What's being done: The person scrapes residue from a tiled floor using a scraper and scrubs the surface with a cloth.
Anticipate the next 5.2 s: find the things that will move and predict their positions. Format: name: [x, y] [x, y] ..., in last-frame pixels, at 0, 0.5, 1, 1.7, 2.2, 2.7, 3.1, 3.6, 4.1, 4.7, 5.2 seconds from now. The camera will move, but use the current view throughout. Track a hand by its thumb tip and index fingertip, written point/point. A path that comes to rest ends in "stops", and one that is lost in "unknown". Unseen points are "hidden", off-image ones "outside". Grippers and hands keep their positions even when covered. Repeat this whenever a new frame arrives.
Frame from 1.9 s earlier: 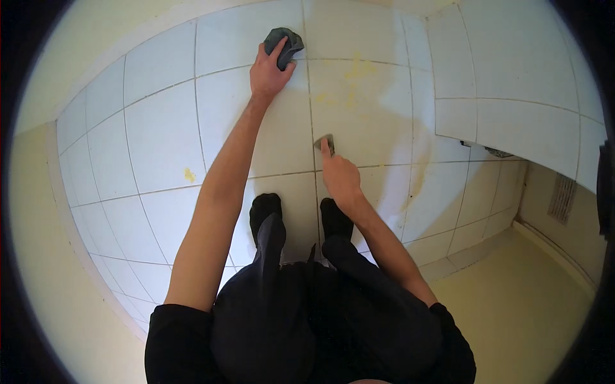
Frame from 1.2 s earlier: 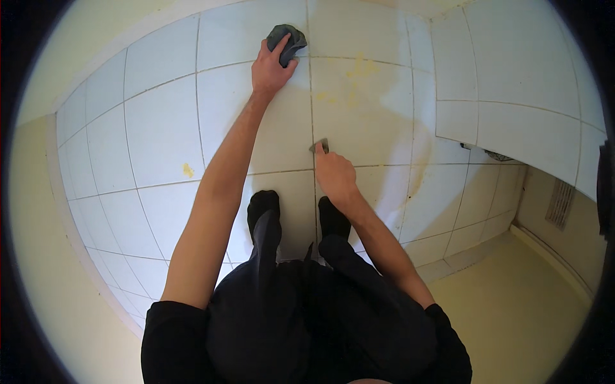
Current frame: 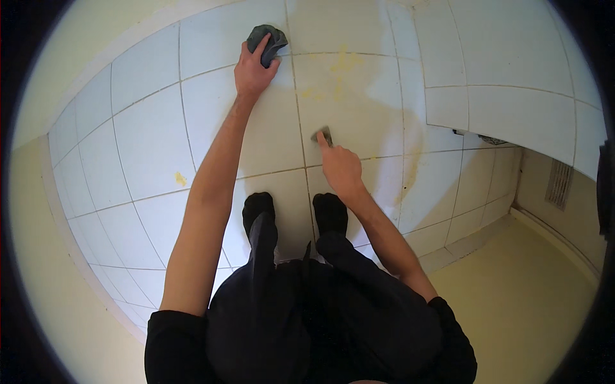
metal scraper: [324, 138] [338, 147] [366, 151] [362, 152] [377, 166] [365, 172] [374, 169] [371, 170] [371, 169] [366, 177] [375, 161]
right hand: [330, 159]/[325, 138] [347, 164]/[330, 141] [373, 164]/[365, 148] [366, 159]/[369, 172] [379, 172]/[380, 186] [365, 178]/[362, 192] [372, 174]/[370, 190] [370, 177]/[371, 193] [370, 176]/[372, 194] [367, 179]/[367, 193] [375, 169]/[374, 184]

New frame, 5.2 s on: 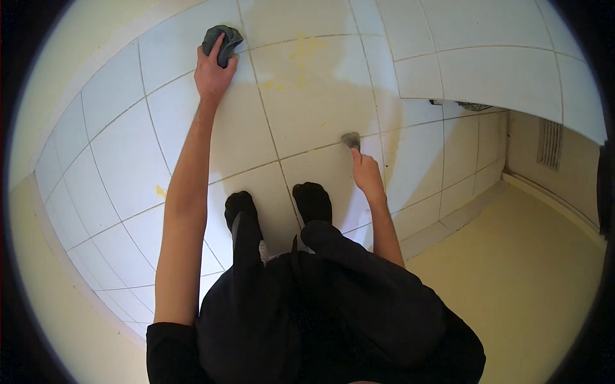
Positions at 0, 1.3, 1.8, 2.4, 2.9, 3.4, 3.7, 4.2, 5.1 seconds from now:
dark gray cloth: [222, 42] [223, 42] [329, 91] [278, 27] [379, 151] [178, 70] [184, 68] stops
metal scraper: [353, 143] [358, 125] [377, 120] [408, 123] [410, 116] [337, 120] [317, 112] [282, 97] [269, 87]
left hand: [234, 57]/[224, 35] [234, 58]/[225, 35] [323, 109]/[320, 100] [290, 44]/[286, 26] [367, 164]/[383, 150] [190, 82]/[178, 65] [197, 83]/[184, 63] [197, 84]/[184, 64] unknown
right hand: [353, 151]/[355, 167] [363, 137]/[366, 146] [378, 135]/[379, 141] [411, 137]/[406, 146] [413, 133]/[408, 140] [344, 135]/[349, 135] [326, 127]/[328, 112] [292, 111]/[290, 95] [276, 105]/[282, 83]

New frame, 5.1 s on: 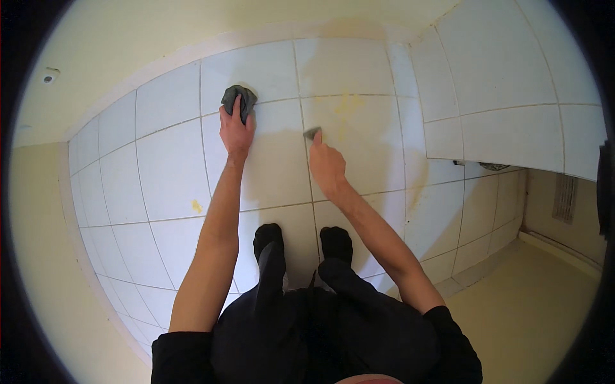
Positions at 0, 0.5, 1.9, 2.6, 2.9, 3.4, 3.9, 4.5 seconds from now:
dark gray cloth: [240, 102] [240, 102] [313, 78] [223, 104] [230, 102] stops
metal scraper: [313, 135] [316, 145] [352, 212] [342, 215] [334, 190] [342, 149] [343, 150] [336, 157]
right hand: [318, 153]/[325, 134] [321, 159]/[324, 139] [361, 220]/[357, 210] [353, 242]/[343, 212] [346, 209]/[342, 188] [345, 178]/[349, 156] [342, 169]/[347, 152] [335, 179]/[339, 158]

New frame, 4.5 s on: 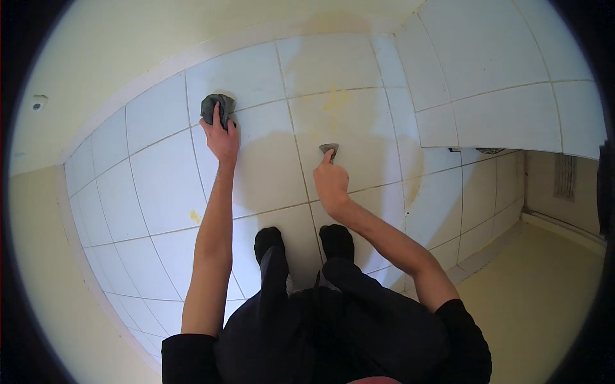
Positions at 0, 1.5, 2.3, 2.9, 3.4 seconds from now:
metal scraper: [329, 153] [330, 144] [334, 136] stops
right hand: [330, 175]/[332, 153] [335, 171]/[333, 162] [338, 161]/[337, 147] [333, 153]/[337, 137] [333, 155]/[337, 139]

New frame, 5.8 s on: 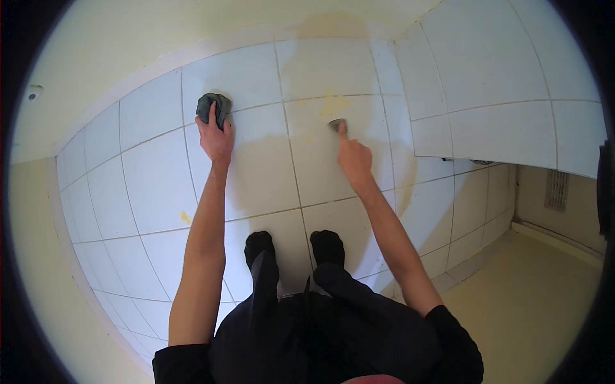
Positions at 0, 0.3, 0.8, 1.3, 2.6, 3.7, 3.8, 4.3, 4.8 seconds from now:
dark gray cloth: [213, 108] [213, 109] [213, 109] [214, 109] [214, 109] [215, 109] [216, 108] [338, 167] [236, 74]
metal scraper: [338, 127] [337, 144] [334, 153] [320, 157] [309, 140] [301, 151] [298, 164] [354, 205] [361, 192]
left hand: [225, 121]/[213, 103] [225, 121]/[215, 103] [225, 122]/[214, 104] [226, 122]/[215, 103] [226, 120]/[215, 103] [227, 121]/[216, 103] [228, 121]/[218, 102] [327, 166]/[337, 159] [235, 90]/[240, 74]
right hand: [344, 153]/[344, 131] [346, 165]/[346, 140] [336, 183]/[340, 153] [328, 178]/[328, 152] [315, 162]/[317, 141] [304, 166]/[305, 146] [307, 178]/[306, 160] [362, 214]/[359, 205] [365, 201]/[367, 200]

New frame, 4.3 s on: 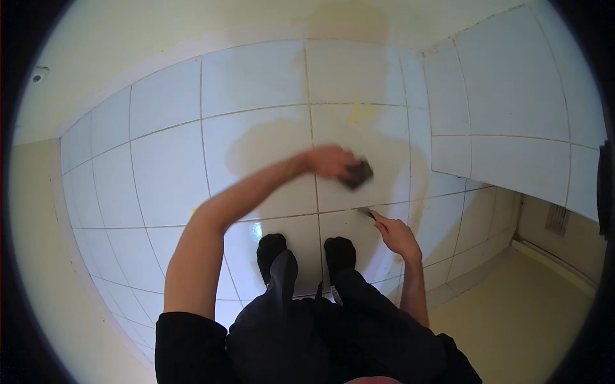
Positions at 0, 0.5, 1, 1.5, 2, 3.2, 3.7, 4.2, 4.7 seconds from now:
dark gray cloth: [357, 174] [260, 68] [259, 71] [251, 101] [254, 123] stops
metal scraper: [369, 213] [376, 200] [361, 152] [363, 133] [340, 160] [340, 143] [343, 155] [340, 147] [329, 151]
left hand: [345, 171]/[356, 165] [257, 85]/[265, 68] [257, 87]/[264, 68] [253, 118]/[256, 98] [257, 139]/[257, 118] stops
right hand: [377, 223]/[373, 213] [380, 210]/[381, 209] [364, 166]/[369, 162] [367, 158]/[377, 139] [348, 181]/[353, 156] [344, 167]/[354, 148] [349, 171]/[353, 153] [347, 164]/[353, 148] [334, 175]/[340, 151]

